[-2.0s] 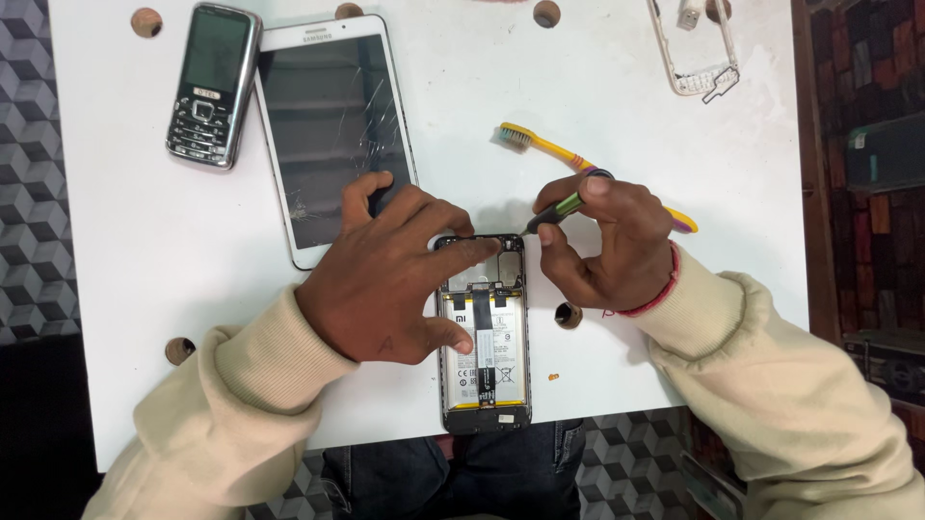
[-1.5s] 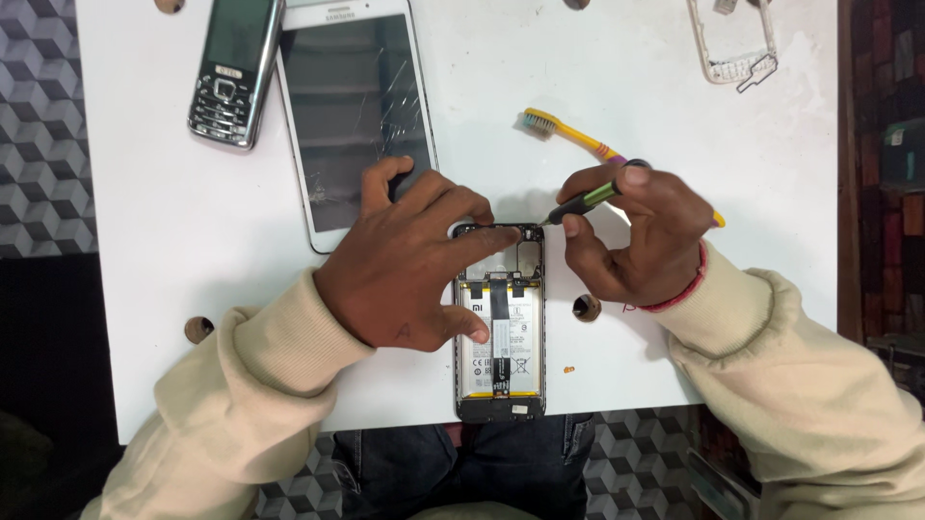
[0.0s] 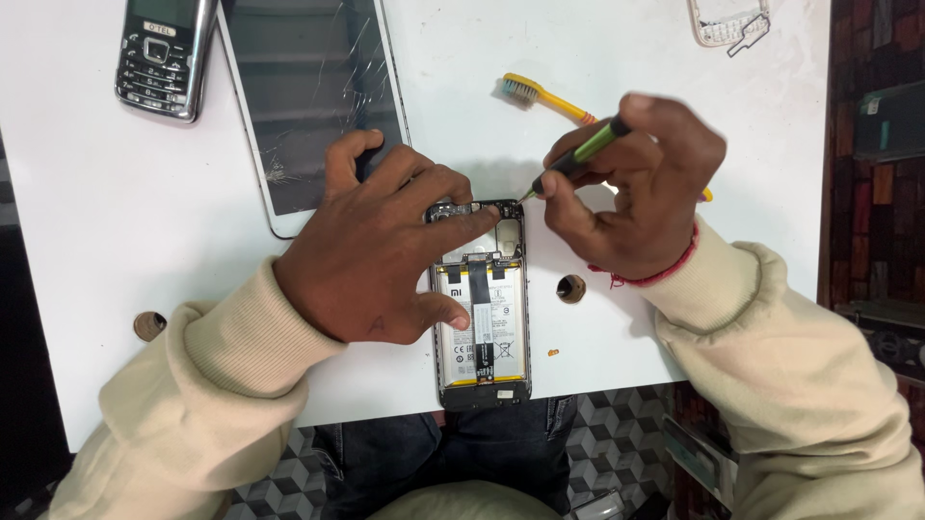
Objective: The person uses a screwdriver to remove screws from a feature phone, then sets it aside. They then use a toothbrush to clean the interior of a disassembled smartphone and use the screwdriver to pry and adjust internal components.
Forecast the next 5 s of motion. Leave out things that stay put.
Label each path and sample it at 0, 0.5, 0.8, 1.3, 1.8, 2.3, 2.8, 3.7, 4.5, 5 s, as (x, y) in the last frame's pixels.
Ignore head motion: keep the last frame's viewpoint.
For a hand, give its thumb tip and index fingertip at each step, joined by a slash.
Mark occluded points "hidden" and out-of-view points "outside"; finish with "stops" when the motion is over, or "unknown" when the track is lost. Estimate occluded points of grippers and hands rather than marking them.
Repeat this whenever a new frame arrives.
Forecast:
green and black screwdriver: (585, 150) (599, 120) (597, 127) (600, 121) (599, 120) (597, 117) (608, 106) (600, 121) stops
yellow and purple toothbrush: (588, 120) (588, 120) (588, 120) (588, 120) (588, 120) (588, 120) (589, 92) stops
left hand: (480, 334)/(484, 223) (480, 339)/(483, 221) (482, 334)/(480, 222) (485, 330)/(481, 221) (485, 329)/(480, 222) (455, 334)/(479, 223) (480, 341)/(480, 235) (480, 318)/(476, 226) (484, 312)/(474, 223) (468, 319)/(472, 228)
right hand: (549, 168)/(624, 103) (570, 136)/(648, 52) (560, 143)/(641, 72) (572, 134)/(646, 64) (572, 130)/(646, 65) (573, 120)/(640, 53) (593, 106)/(686, 9) (568, 135)/(652, 56) (566, 136)/(643, 67) (565, 137)/(638, 68)

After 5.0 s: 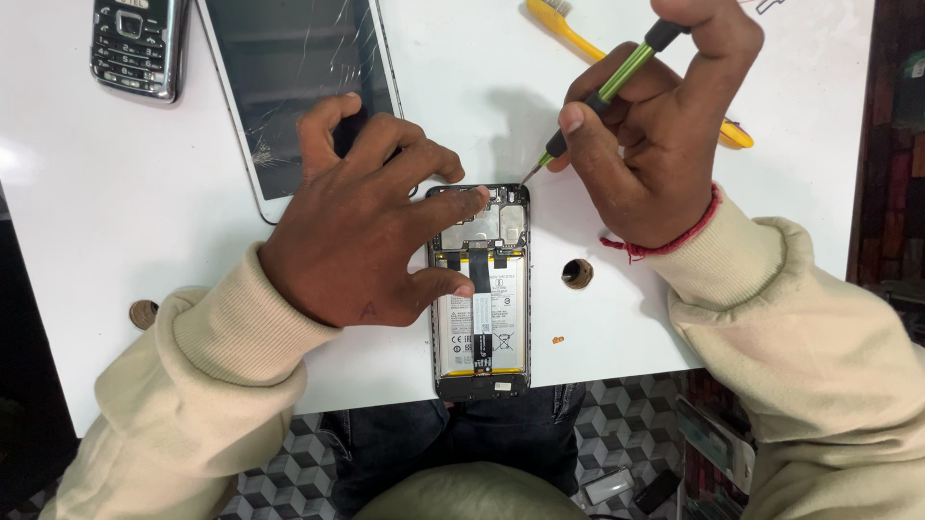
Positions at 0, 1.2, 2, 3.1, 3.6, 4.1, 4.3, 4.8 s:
green and black screwdriver: (604, 94) (596, 82) (584, 83) (582, 82) (578, 85) (579, 84) (579, 83) (588, 84)
right hand: (571, 108)/(651, 25) (580, 90)/outside (559, 100)/outside (563, 92)/outside (558, 92)/outside (569, 88)/outside (570, 88)/outside (574, 94)/outside

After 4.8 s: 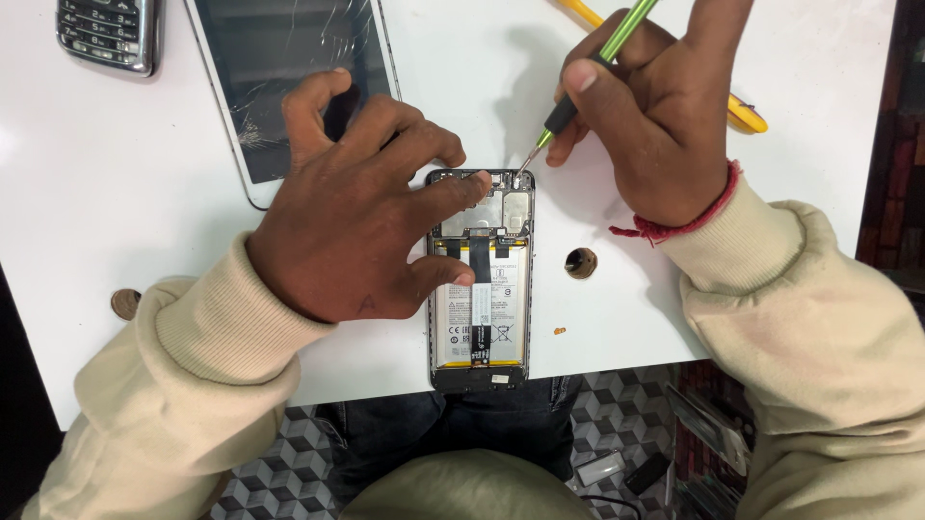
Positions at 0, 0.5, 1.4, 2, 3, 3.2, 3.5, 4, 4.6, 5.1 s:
green and black screwdriver: (601, 59) (582, 136) (574, 143) (543, 165) (606, 75) (569, 85) (543, 99) (514, 127) stops
left hand: (466, 291)/(472, 193) (459, 288)/(471, 193) (466, 291)/(487, 202) (466, 291)/(481, 213) (465, 292)/(482, 210) (456, 288)/(477, 196) (480, 290)/(486, 177) (339, 148)/(411, 110) (384, 247)/(375, 246) (426, 270)/(400, 212)
right hand: (586, 70)/outside (544, 150)/(600, 74) (531, 176)/(606, 90) (512, 189)/(549, 120) (548, 112)/(677, 5) (543, 126)/(603, 30) (520, 119)/(544, 81) (588, 153)/(546, 122) (566, 219)/(572, 216) (596, 133)/(582, 129)

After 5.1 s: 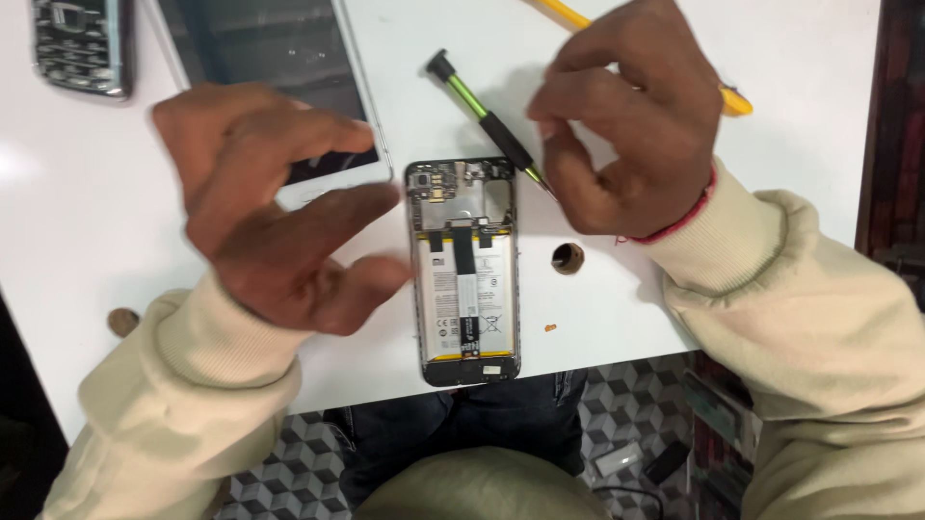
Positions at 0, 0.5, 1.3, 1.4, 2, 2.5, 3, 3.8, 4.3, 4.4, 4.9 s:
left hand: (403, 259)/(377, 203) (352, 181)/(376, 199) (365, 187)/(382, 187) (333, 197)/(362, 204) (341, 186)/(373, 177) (356, 236)/(353, 262) (341, 203)/(367, 200) (376, 239)/(367, 258) (349, 207)/(356, 211) (358, 207)/(361, 214) (373, 228)/(361, 232)
right hand: (574, 114)/(556, 110) (555, 118)/(532, 124) (564, 109)/(528, 117) (564, 109)/(528, 117) (542, 108)/(530, 97) (535, 105)/(527, 109) (537, 110)/(522, 112) (550, 108)/(523, 111) (531, 191)/(520, 136) (525, 185)/(520, 133) (512, 163)/(520, 115)

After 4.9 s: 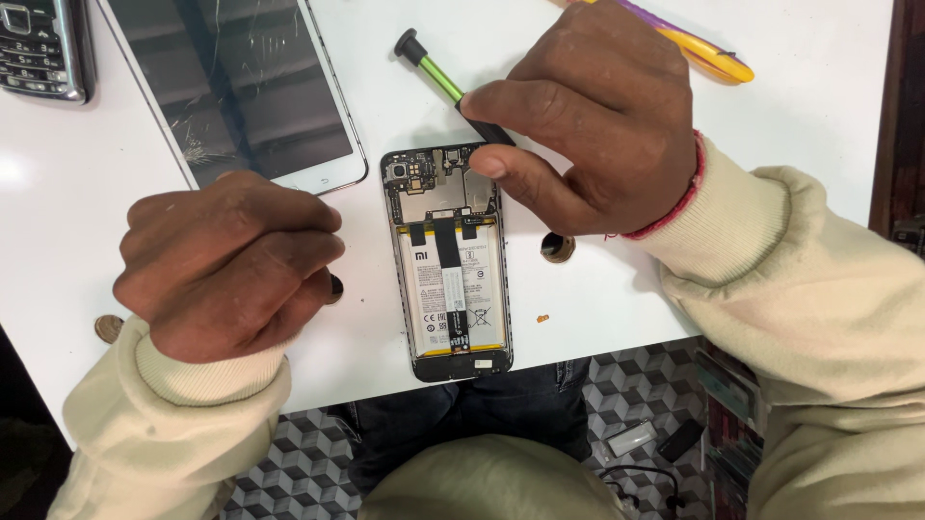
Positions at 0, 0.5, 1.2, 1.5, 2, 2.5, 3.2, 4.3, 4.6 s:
green and black screwdriver: (461, 100) (461, 100) (461, 100) (461, 100) (483, 107) (468, 109) (480, 69) (526, 105) (501, 117)
left hand: (341, 239)/(327, 246) (320, 214)/(321, 225) (326, 216)/(328, 220) (323, 219)/(345, 200) (323, 146)/outside (433, 244)/(403, 117) (454, 272)/(408, 145) (375, 168)/(361, 120) (376, 176)/(370, 124)
right hand: (479, 165)/(487, 111) (513, 142)/(514, 152) (586, 108)/(563, 164) (506, 153)/(495, 118) (495, 109)/(459, 73) (473, 116)/(435, 62) (490, 85)/(476, 52) (522, 121)/(547, 67) (496, 133)/(527, 50)

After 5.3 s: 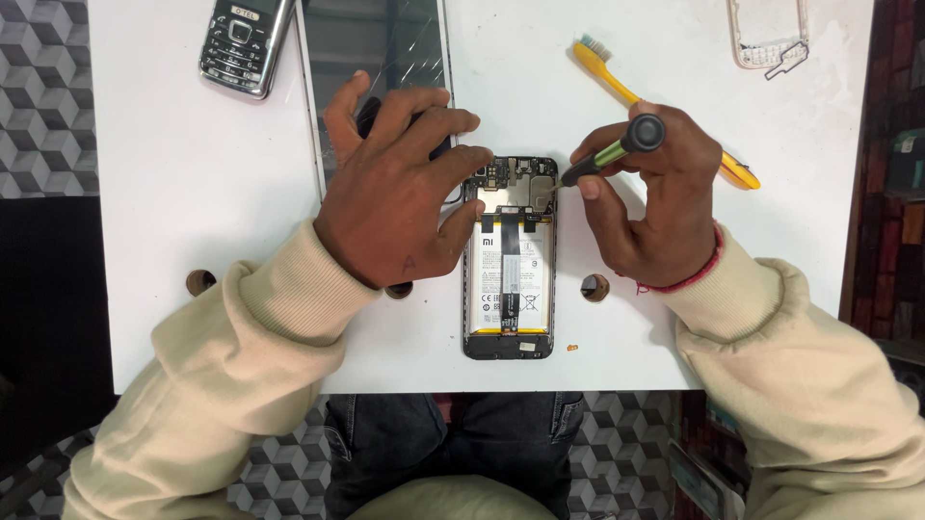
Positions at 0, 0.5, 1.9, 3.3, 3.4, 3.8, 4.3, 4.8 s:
green and black screwdriver: (603, 157) (636, 164) (640, 188) (619, 241) (614, 248) (609, 262) (605, 273) (603, 225)
left hand: (468, 206)/(478, 168) (447, 161)/(449, 127) (523, 309)/(543, 223) (533, 298)/(547, 216) (536, 298)/(549, 215) (537, 298)/(549, 214) (522, 305)/(548, 217) (531, 304)/(540, 218)
right hand: (590, 175)/(640, 107) (594, 164)/(649, 120) (613, 194)/(609, 184) (577, 240)/(592, 232) (576, 243)/(593, 239) (565, 249)/(591, 243) (562, 267)/(582, 262) (576, 240)/(577, 245)

